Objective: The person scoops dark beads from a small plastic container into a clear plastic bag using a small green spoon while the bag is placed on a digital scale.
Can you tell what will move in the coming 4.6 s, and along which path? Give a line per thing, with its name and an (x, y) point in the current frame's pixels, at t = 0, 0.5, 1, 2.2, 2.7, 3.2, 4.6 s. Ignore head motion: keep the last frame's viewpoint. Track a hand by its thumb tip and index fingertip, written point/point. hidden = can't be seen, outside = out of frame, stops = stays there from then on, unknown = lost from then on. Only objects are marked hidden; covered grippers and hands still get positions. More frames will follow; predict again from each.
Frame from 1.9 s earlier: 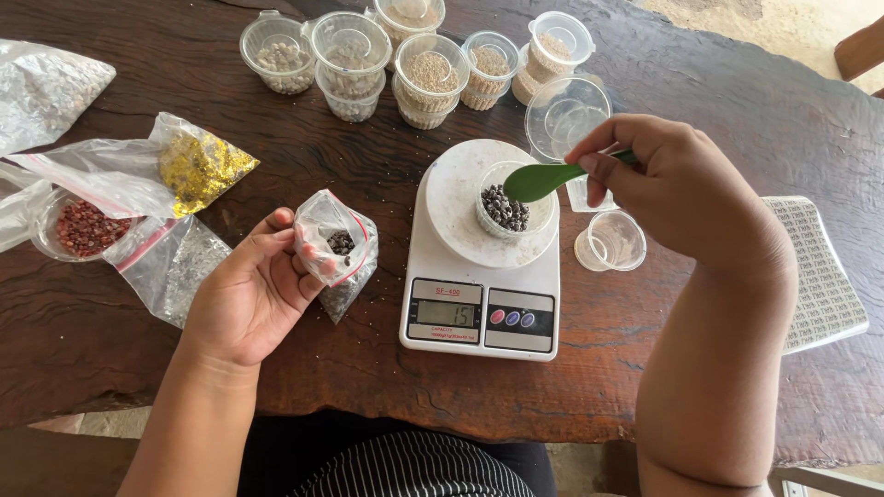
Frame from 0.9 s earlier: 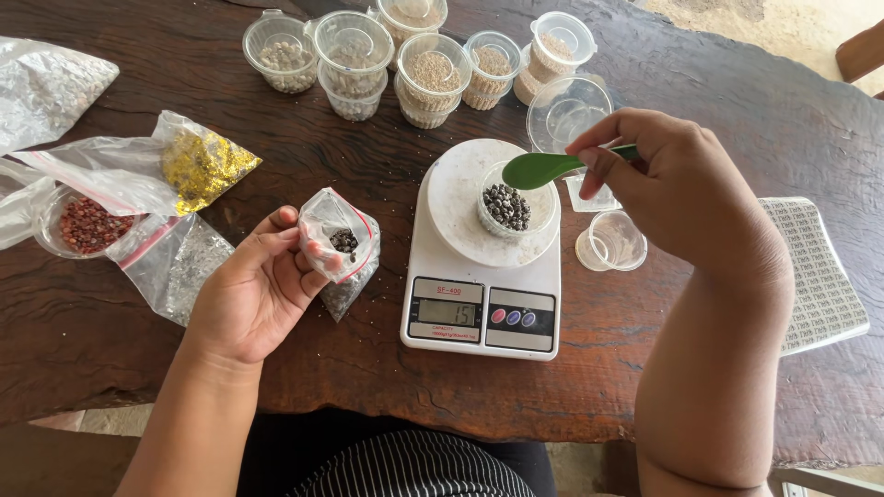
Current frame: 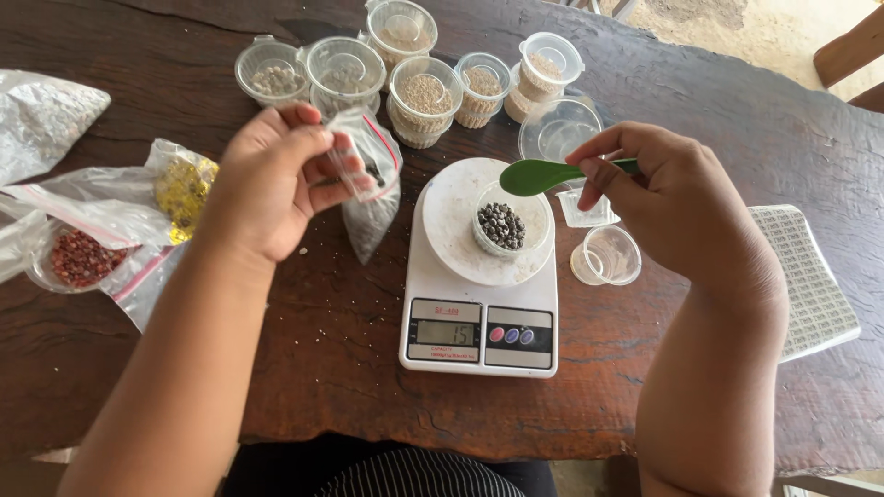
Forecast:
small green plastic spoon: (558, 173) (527, 157) (445, 190) (416, 200) (437, 165) (487, 148) (584, 172)
small clear zip bag of dark beads: (366, 182) (378, 195) (376, 196) (384, 207) (379, 198) (367, 188) (351, 187)
left hand: (323, 134)/(315, 124) (357, 160)/(346, 145) (364, 164)/(354, 151) (374, 166)/(364, 152) (354, 154)/(343, 142) (330, 148)/(322, 133) (309, 146)/(306, 130)
right hand: (588, 164)/(571, 171) (567, 162)/(545, 153) (475, 195)/(459, 185) (430, 190)/(413, 203) (471, 156)/(446, 164) (526, 140)/(502, 144) (616, 155)/(593, 164)

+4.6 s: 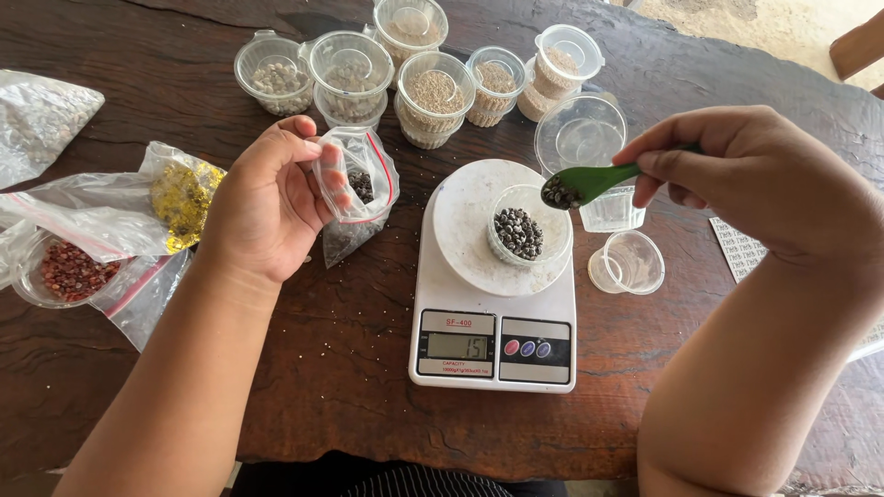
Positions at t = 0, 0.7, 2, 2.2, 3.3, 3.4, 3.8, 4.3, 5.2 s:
small green plastic spoon: (605, 177) (600, 181) (597, 189) (599, 187) (590, 195) (589, 194) (557, 135) (445, 174) (419, 195)
small clear zip bag of dark beads: (355, 193) (356, 193) (356, 193) (357, 192) (359, 194) (360, 191) (366, 192) (375, 208) (388, 210)
left hand: (310, 150)/(307, 134) (311, 152)/(310, 133) (313, 150)/(311, 134) (316, 150)/(312, 134) (316, 155)/(311, 137) (318, 155)/(312, 136) (326, 154)/(320, 136) (347, 161)/(334, 147) (371, 173)/(358, 155)
right hand: (641, 159)/(615, 169) (635, 162)/(608, 175) (633, 169)/(605, 180) (634, 167)/(605, 179) (628, 184)/(594, 189) (647, 194)/(593, 189) (591, 141)/(588, 121) (471, 174)/(466, 174) (418, 193)/(415, 193)

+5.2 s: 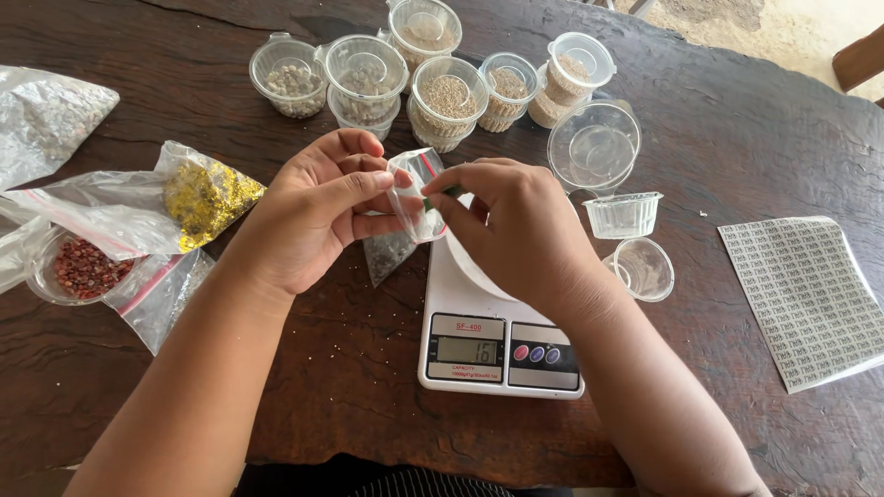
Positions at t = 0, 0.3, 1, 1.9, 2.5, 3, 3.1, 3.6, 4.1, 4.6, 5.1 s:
small green plastic spoon: (434, 200) (438, 199) (461, 167) (634, 165) (640, 174) (639, 175) (639, 174) (637, 174) (637, 172) (634, 177) (631, 177)
small clear zip bag of dark beads: (403, 214) (403, 216) (404, 211) (401, 205) (384, 211) stops
left hand: (388, 177)/(375, 159) (389, 178)/(379, 160) (378, 172)/(368, 149) (368, 168)/(358, 146) (347, 160)/(346, 142) stops
right hand: (434, 198)/(429, 198) (444, 188)/(436, 197) (506, 137)/(482, 148) (696, 127)/(673, 133) (696, 136)/(669, 147) (695, 137)/(668, 148) (695, 135)/(670, 147) (694, 137)/(669, 146) (694, 137)/(671, 147) (692, 139)/(665, 151) (686, 141)/(658, 150)

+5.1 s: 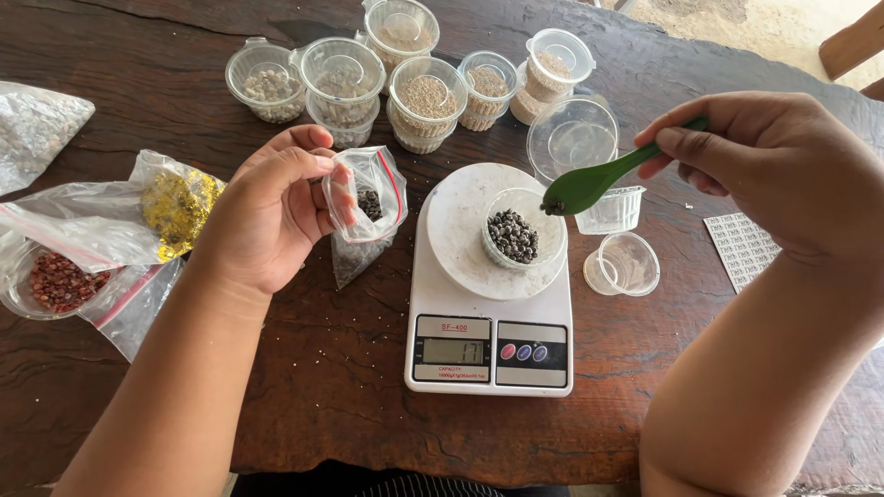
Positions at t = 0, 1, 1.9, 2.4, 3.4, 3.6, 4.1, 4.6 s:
small green plastic spoon: (610, 171) (486, 154) (411, 202) (429, 172) (611, 171) stops
left hand: (325, 166)/(324, 145) (340, 168)/(336, 150) (347, 171)/(340, 147) (326, 160)/(316, 139) stops
right hand: (663, 134)/(637, 144) (537, 135)/(526, 125) (442, 181)/(420, 193) (487, 152)/(455, 156) (666, 138)/(643, 140) stops

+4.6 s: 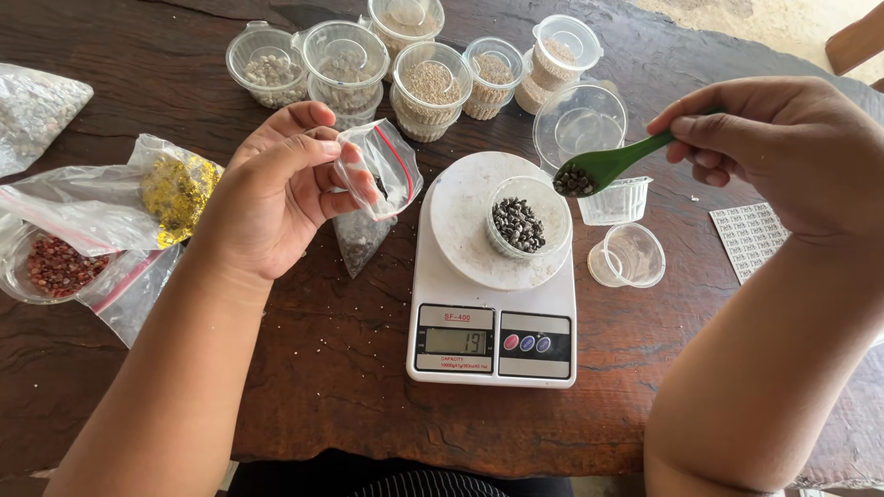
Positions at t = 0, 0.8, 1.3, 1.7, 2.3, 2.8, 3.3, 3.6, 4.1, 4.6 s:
small green plastic spoon: (620, 159) (619, 160) (618, 163) (618, 163) (619, 163) (624, 159) (624, 159) (614, 166) (614, 158) (441, 154)
right hand: (675, 125)/(654, 128) (675, 123)/(653, 124) (673, 126)/(652, 130) (675, 125)/(653, 128) (678, 125)/(656, 129) (685, 122)/(663, 125) (682, 121)/(662, 127) (667, 129)/(644, 136) (669, 126)/(652, 120) (488, 151)/(460, 138)

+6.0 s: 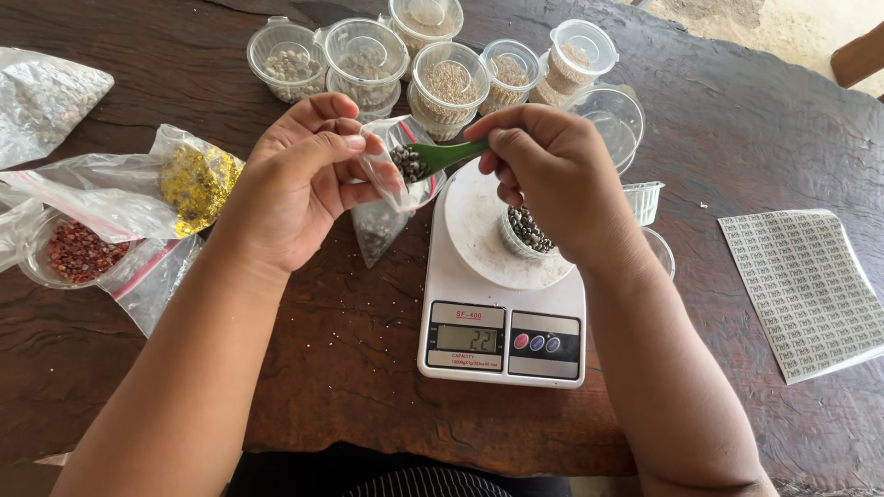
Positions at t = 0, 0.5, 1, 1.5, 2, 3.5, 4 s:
small green plastic spoon: (446, 156) (475, 128) (614, 112) (654, 138) (666, 147) (644, 153) (640, 156)
right hand: (501, 136)/(468, 143) (541, 115)/(511, 116) (685, 91)/(655, 89) (725, 106)/(701, 107) (744, 113)/(716, 115) (715, 120)/(688, 122) (714, 122)/(686, 124)

